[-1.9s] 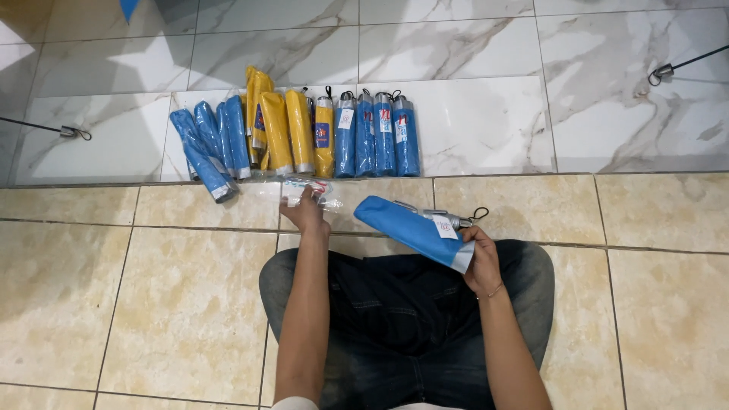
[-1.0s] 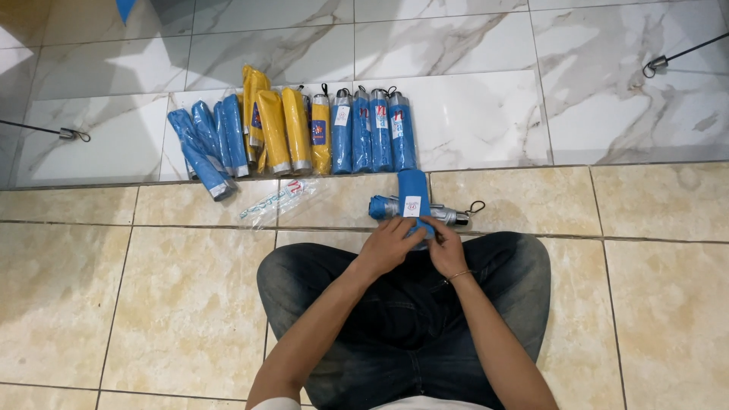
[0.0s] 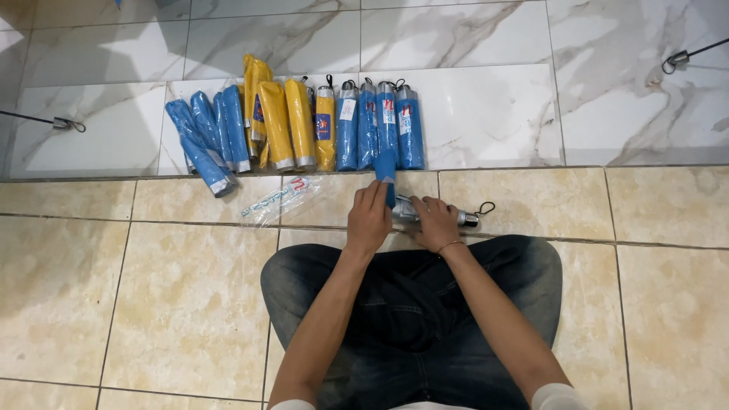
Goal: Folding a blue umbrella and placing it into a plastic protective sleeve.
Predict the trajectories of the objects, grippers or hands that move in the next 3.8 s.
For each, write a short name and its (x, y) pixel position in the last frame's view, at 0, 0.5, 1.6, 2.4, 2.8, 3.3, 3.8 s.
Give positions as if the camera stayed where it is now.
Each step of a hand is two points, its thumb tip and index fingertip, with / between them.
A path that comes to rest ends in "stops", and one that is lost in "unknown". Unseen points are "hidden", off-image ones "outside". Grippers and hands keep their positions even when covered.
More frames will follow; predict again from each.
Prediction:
blue fabric umbrella cover with tag: (386, 175) (364, 157) (411, 194) (420, 189) (403, 191) (404, 188) (411, 186)
folded blue and silver umbrella: (421, 213) (445, 196) (451, 299) (452, 290) (451, 283) stops
left hand: (382, 203)/(386, 183) (354, 191)/(351, 173) (413, 246)/(426, 218) (413, 237)/(426, 218) (412, 231)/(423, 212) (410, 231)/(426, 214) (422, 228)/(422, 217)
right hand: (416, 234)/(412, 199) (431, 189)/(451, 178) (442, 253)/(421, 246) (443, 243)/(431, 226) (446, 244)/(443, 219) (446, 247)/(441, 223) (436, 250)/(440, 222)

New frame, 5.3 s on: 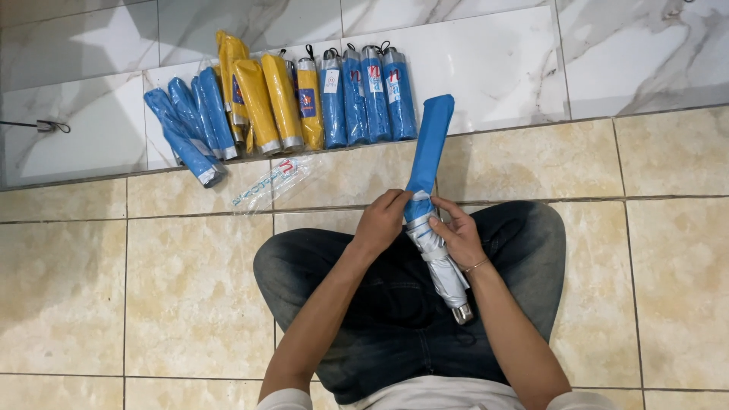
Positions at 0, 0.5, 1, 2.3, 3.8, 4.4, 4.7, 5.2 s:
blue fabric umbrella cover with tag: (429, 148) (425, 160) (418, 154) (418, 153) (414, 151) (405, 149) (393, 146) (358, 139)
folded blue and silver umbrella: (439, 257) (436, 257) (433, 255) (430, 253) (429, 251) (431, 252) (427, 253) (411, 233)
left hand: (402, 202)/(413, 193) (401, 200)/(407, 192) (400, 199)/(407, 186) (403, 205)/(407, 199) (414, 200)/(413, 202) (383, 173)/(379, 184) (420, 182)/(410, 185) (400, 177)/(388, 179)
right hand: (429, 219)/(431, 199) (431, 216)/(433, 196) (426, 217)/(432, 195) (423, 217)/(434, 192) (417, 222)/(430, 195) (421, 218)/(432, 192) (415, 220)/(433, 195) (406, 239)/(416, 209)

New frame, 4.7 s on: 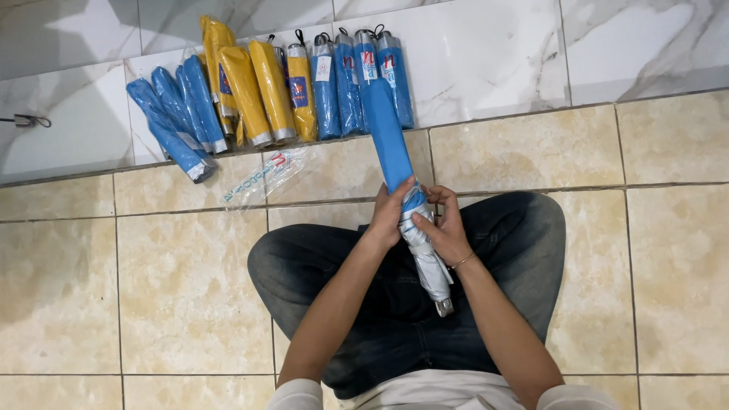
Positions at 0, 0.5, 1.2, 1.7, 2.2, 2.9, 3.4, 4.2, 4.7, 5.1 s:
blue fabric umbrella cover with tag: (388, 137) (352, 130) (346, 123) (342, 122) (337, 121) (343, 122) (352, 123) (348, 132) (355, 134) (364, 139)
folded blue and silver umbrella: (425, 247) (409, 227) (406, 224) (401, 216) (399, 213) (400, 210) (404, 208) (398, 206) (400, 201) (398, 192)
left hand: (417, 175)/(407, 177) (396, 169)/(384, 171) (389, 168)/(380, 168) (387, 166)/(381, 166) (386, 167)/(379, 165) (390, 171)/(388, 169) (401, 176)/(395, 172) (399, 173)/(385, 170) (408, 178)/(400, 174) (418, 185)/(393, 169)
right hand: (412, 214)/(431, 187) (404, 235)/(414, 202) (405, 240)/(406, 210) (404, 240)/(413, 205) (406, 241)/(408, 207) (420, 227)/(408, 210) (418, 223)/(408, 212) (416, 222)/(405, 217) (419, 218)/(408, 214) (415, 218)/(414, 209)

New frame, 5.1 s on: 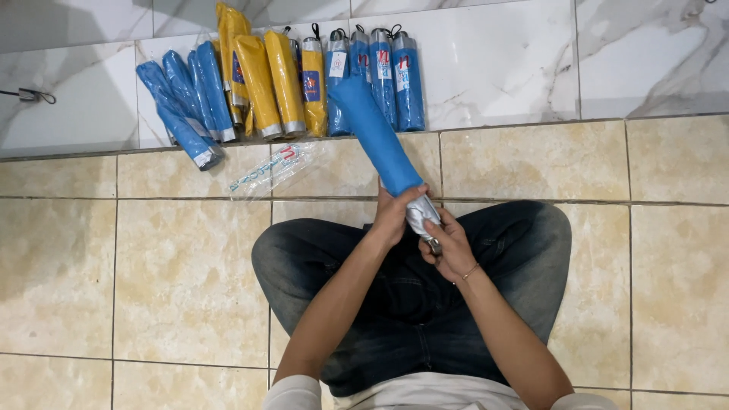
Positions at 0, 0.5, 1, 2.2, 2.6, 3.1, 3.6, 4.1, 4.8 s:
blue fabric umbrella cover with tag: (378, 139) (359, 157) (358, 162) (362, 169) (369, 171) (372, 171) (376, 173) (416, 182) (398, 211)
folded blue and silver umbrella: (408, 194) (393, 191) (389, 188) (378, 181) (377, 177) (378, 177) (381, 177) (417, 188) (400, 214)
left hand: (430, 188)/(404, 171) (389, 157)/(369, 153) (390, 164)/(372, 162) (392, 164)/(374, 164) (400, 167)/(383, 165) (399, 168)/(385, 167) (408, 169)/(391, 168) (443, 187)/(416, 183) (403, 174)/(390, 163)
right hand: (423, 221)/(422, 212) (411, 233)/(423, 210) (414, 235)/(436, 207) (415, 225)/(434, 204) (424, 216)/(424, 216) (411, 223)/(425, 214) (417, 218)/(424, 214) (416, 216)/(427, 190) (403, 256)/(419, 217)

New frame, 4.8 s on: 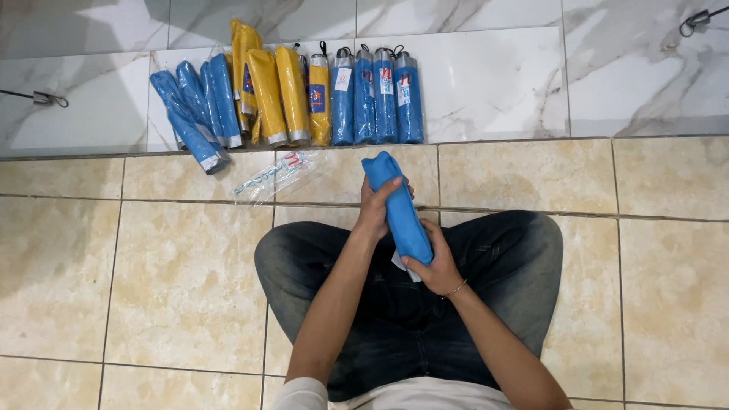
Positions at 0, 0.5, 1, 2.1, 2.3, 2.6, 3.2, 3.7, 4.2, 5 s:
blue fabric umbrella cover with tag: (399, 214) (398, 213) (439, 175) (448, 192) (440, 193) (435, 195) (429, 192) (417, 205) (392, 203) (399, 198)
folded blue and silver umbrella: (400, 216) (399, 215) (440, 179) (448, 196) (440, 197) (435, 199) (429, 194) (417, 207) (393, 205) (400, 201)
left hand: (404, 177)/(392, 168) (398, 171)/(387, 166) (414, 163)/(394, 143) (430, 215)/(429, 213) (426, 216)/(420, 211) (411, 213)/(396, 194) (423, 209)/(416, 198) (419, 194)/(412, 189) (409, 192)/(395, 188) (413, 206)/(408, 185)
right hand: (402, 257)/(418, 221) (417, 241)/(419, 205) (433, 188)/(437, 172) (441, 201)/(439, 203) (433, 201)/(438, 193) (424, 207)/(433, 191) (433, 199)/(430, 187) (417, 214)/(416, 211) (402, 234)/(419, 207) (416, 227)/(423, 210)

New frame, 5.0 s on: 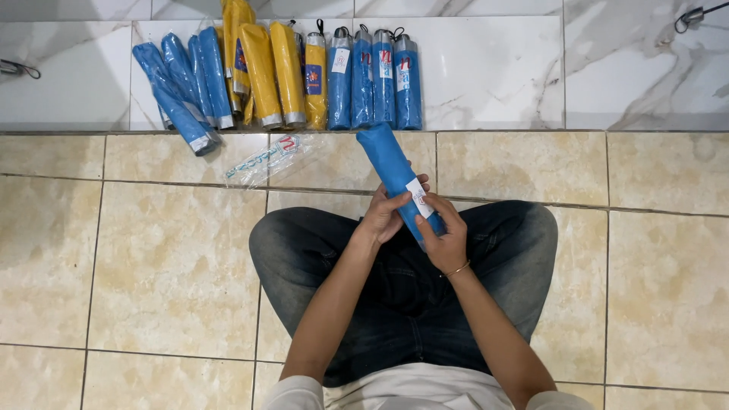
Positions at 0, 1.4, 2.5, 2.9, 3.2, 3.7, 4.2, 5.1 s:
blue fabric umbrella cover with tag: (400, 184) (407, 193) (416, 191) (418, 192) (431, 205) (436, 219) (442, 210) (460, 199)
folded blue and silver umbrella: (401, 187) (408, 195) (417, 194) (418, 194) (431, 207) (436, 222) (441, 212) (460, 203)
clear printed plastic sleeve: (268, 159) (268, 159) (268, 158) (273, 157) (343, 122) (431, 166) (420, 143) (426, 152)
left hand: (414, 193)/(409, 171) (429, 200)/(413, 180) (323, 156)/(325, 138) (328, 148)/(328, 153) (372, 158)/(372, 162) (397, 193)/(403, 181) (415, 197)/(417, 186) (418, 192)/(404, 176)
right hand: (417, 214)/(424, 196) (413, 214)/(433, 176) (405, 210)/(414, 175) (405, 210)/(416, 174) (417, 231)/(427, 181) (419, 251)/(425, 211) (423, 237)/(432, 206) (450, 211)/(443, 191)

